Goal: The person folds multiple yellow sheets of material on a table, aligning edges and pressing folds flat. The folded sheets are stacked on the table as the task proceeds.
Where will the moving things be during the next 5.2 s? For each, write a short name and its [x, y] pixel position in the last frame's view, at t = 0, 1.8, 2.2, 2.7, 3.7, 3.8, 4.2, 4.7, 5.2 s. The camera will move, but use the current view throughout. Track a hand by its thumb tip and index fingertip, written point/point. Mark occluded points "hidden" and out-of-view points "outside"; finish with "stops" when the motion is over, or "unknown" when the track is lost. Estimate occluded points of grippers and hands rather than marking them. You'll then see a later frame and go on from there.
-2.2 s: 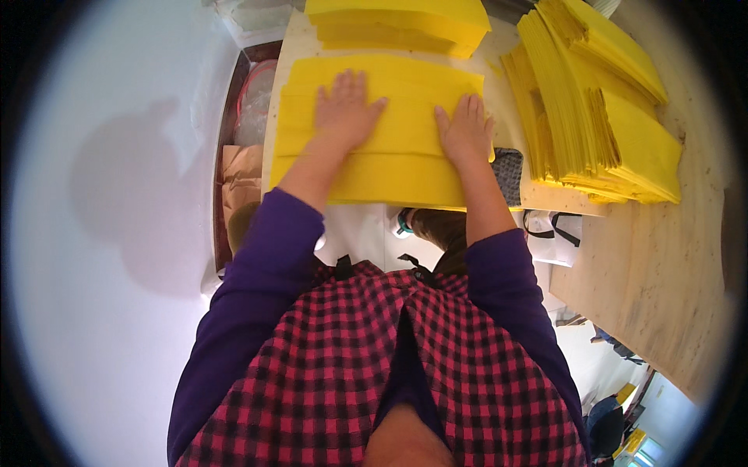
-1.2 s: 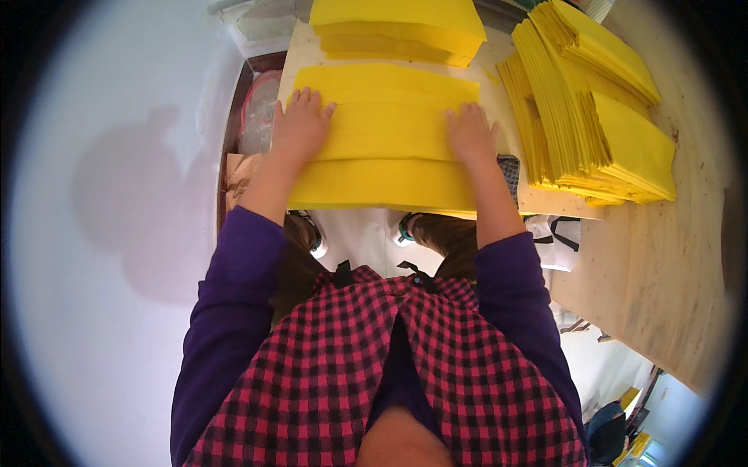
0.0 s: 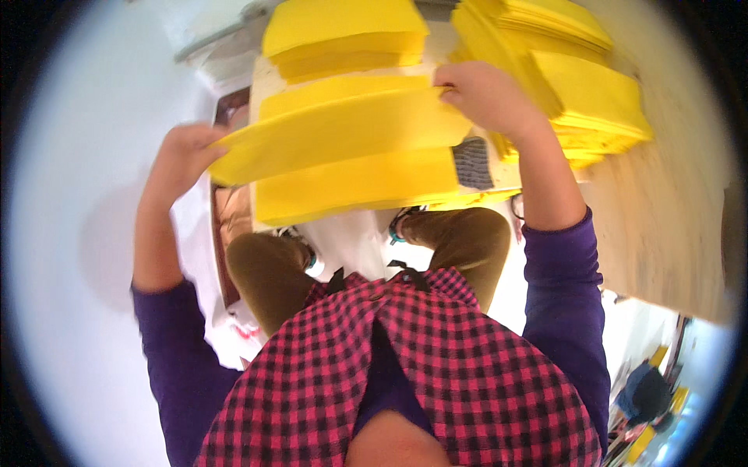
bundle of yellow sheets: [341, 133] [613, 2] [398, 72] [349, 144] [359, 153] [357, 149] [360, 146] [361, 154] [358, 158]

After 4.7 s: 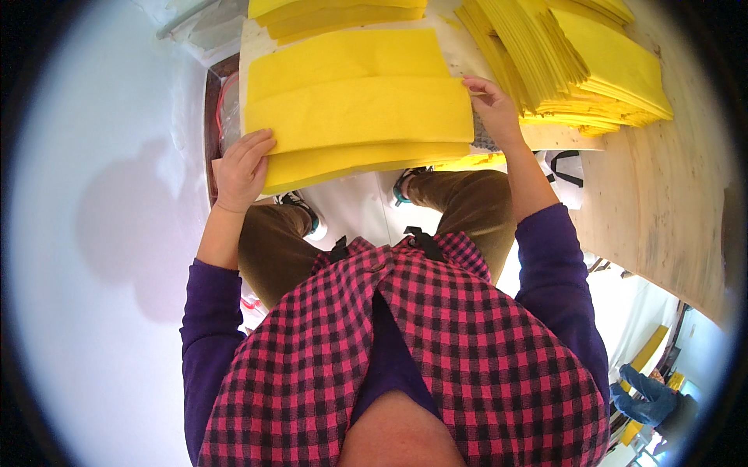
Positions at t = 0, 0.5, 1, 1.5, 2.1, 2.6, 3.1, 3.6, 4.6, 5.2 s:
left hand: [262, 153]/[271, 140] [265, 157]/[276, 136] [270, 147]/[285, 121] [283, 158]/[295, 137] [280, 168]/[288, 135] [355, 116]/[337, 83] [353, 118]/[334, 87] [348, 119]/[325, 88] [268, 119]/[258, 105] [258, 113]/[256, 109]
right hand: [467, 93]/[464, 83] [443, 120]/[446, 95] [410, 132]/[395, 109] [424, 132]/[407, 111] [418, 137]/[405, 115] [401, 152]/[403, 115] [399, 148]/[408, 108] [382, 110]/[404, 77] [440, 87]/[445, 79] [449, 75]/[448, 69]

